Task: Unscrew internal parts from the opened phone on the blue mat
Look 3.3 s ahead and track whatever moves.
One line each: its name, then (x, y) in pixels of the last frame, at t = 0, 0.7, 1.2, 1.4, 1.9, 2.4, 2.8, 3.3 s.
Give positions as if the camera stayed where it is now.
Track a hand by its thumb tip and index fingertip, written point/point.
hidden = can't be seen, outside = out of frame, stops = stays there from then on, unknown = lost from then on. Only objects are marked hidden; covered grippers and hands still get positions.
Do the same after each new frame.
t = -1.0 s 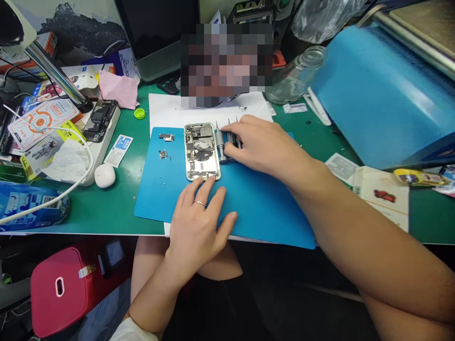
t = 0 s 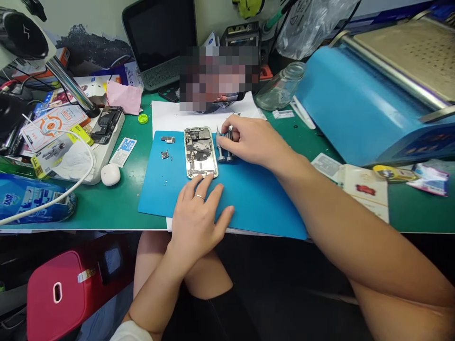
dark gray precision screwdriver: (230, 134) (225, 130) (217, 133) (223, 119) (226, 128) (198, 169) (186, 177) (185, 184)
left hand: (232, 206)/(222, 186) (230, 209)/(223, 189) (249, 227)/(226, 184) (250, 234)/(226, 185) (250, 233)/(226, 188) (249, 234)/(224, 188) (251, 235)/(223, 195) (251, 236)/(221, 205)
right hand: (222, 140)/(220, 137) (224, 131)/(214, 132) (223, 125)/(210, 124) (220, 130)/(219, 110) (210, 136)/(208, 135) (192, 176)/(186, 173) (189, 185)/(181, 182) (185, 190)/(181, 186)

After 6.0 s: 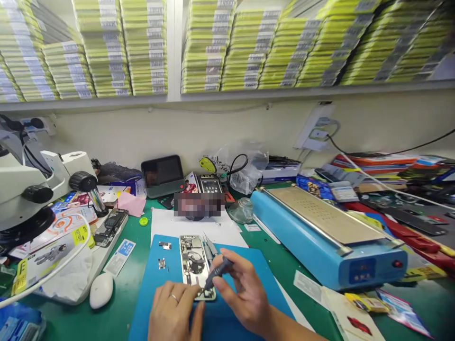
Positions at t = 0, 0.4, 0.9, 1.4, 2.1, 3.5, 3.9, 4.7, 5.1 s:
dark gray precision screwdriver: (215, 272) (222, 272) (224, 272) (224, 271) (222, 274) (210, 270) (208, 271) (207, 273) (206, 276)
left hand: (196, 298)/(201, 290) (201, 302)/(206, 293) (203, 300)/(207, 300) (202, 301)/(207, 302) (203, 302)/(205, 307) (220, 326)/(202, 295) (220, 326)/(200, 290) stops
right hand: (219, 280)/(220, 254) (220, 280)/(228, 253) (221, 281)/(229, 253) (221, 282)/(230, 252) (218, 286)/(225, 255) (209, 278)/(206, 254) (209, 280)/(204, 255) (209, 282)/(202, 258) (209, 283)/(203, 264)

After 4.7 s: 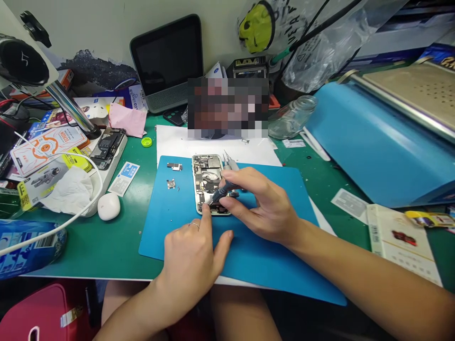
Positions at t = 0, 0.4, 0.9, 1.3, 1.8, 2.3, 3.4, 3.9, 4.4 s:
dark gray precision screwdriver: (222, 191) (221, 194) (222, 192) (222, 194) (221, 195) (221, 193) (222, 198) (235, 197) (205, 219)
left hand: (224, 229)/(206, 204) (223, 229)/(206, 204) (222, 229)/(207, 205) (223, 229)/(207, 204) (223, 229)/(208, 204) (224, 229)/(208, 207) (226, 231)/(209, 205) (228, 232)/(211, 208) (225, 231)/(213, 236)
right hand: (222, 199)/(220, 175) (222, 201)/(220, 182) (225, 198)/(221, 180) (227, 197)/(221, 180) (227, 198)/(221, 184) (226, 199)/(219, 182) (225, 202)/(219, 188) (226, 206)/(232, 186) (213, 222)/(200, 219)

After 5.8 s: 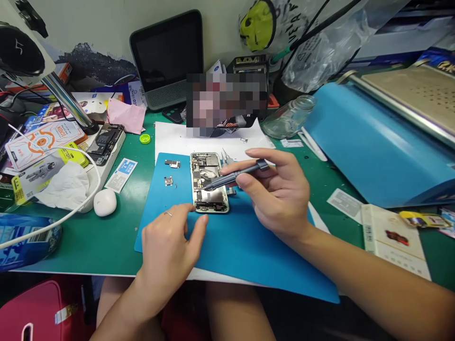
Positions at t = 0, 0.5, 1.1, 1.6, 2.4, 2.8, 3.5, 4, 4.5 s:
dark gray precision screwdriver: (233, 176) (228, 186) (222, 187) (224, 186) (225, 186) (224, 187) (222, 190) (226, 187) (228, 179)
left hand: (199, 214)/(194, 211) (198, 212)/(197, 203) (196, 214)/(199, 218) (200, 213)/(199, 217) (199, 215)/(200, 214) (198, 216)/(200, 220) (197, 216)/(200, 223) (204, 216)/(201, 210) (209, 221)/(204, 212)
right hand: (237, 176)/(244, 155) (235, 181)/(238, 162) (221, 195)/(224, 163) (221, 195)/(226, 164) (222, 193)/(227, 164) (220, 195)/(226, 165) (220, 198)/(225, 166) (223, 196)/(229, 163) (226, 182)/(242, 146)

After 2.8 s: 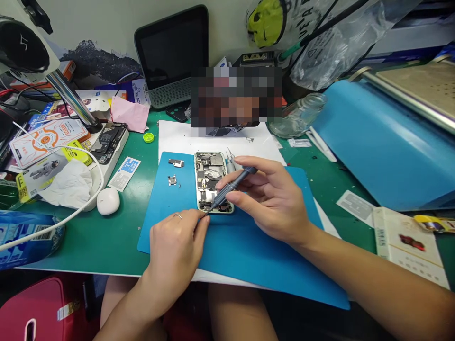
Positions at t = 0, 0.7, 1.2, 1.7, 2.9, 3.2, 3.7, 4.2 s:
dark gray precision screwdriver: (230, 187) (229, 190) (233, 187) (235, 178) (216, 178) (216, 180) (217, 185) (213, 193)
left hand: (203, 217)/(204, 220) (201, 216)/(204, 223) (208, 217)/(205, 211) (213, 221)/(208, 213) (220, 228)/(210, 209) (221, 229)/(210, 208) (219, 229)/(210, 213) (220, 231)/(210, 217)
right hand: (226, 195)/(233, 164) (226, 198)/(232, 165) (229, 196)/(236, 162) (232, 182)/(250, 144) (210, 188)/(218, 162) (211, 190)/(219, 163) (210, 194)/(220, 173) (213, 199)/(220, 182)

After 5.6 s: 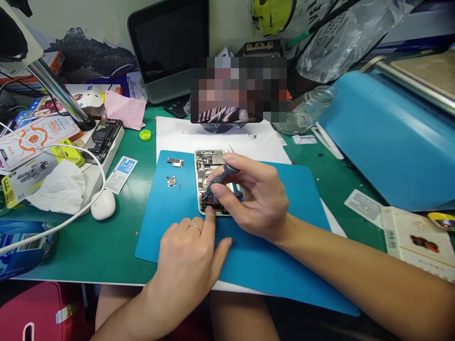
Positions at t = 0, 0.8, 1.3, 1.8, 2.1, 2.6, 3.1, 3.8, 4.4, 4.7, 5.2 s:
dark gray precision screwdriver: (220, 179) (215, 182) (215, 183) (215, 182) (215, 183) (215, 183) (214, 183) (216, 183) (215, 184) (215, 186) (216, 188)
right hand: (213, 189)/(227, 160) (207, 193)/(211, 169) (206, 195)/(213, 172) (207, 195)/(214, 169) (207, 194)/(213, 168) (207, 195)/(213, 169) (207, 195)/(212, 169) (210, 194)/(213, 168) (207, 197)/(209, 176) (213, 193)/(211, 176) (210, 196)/(215, 181)

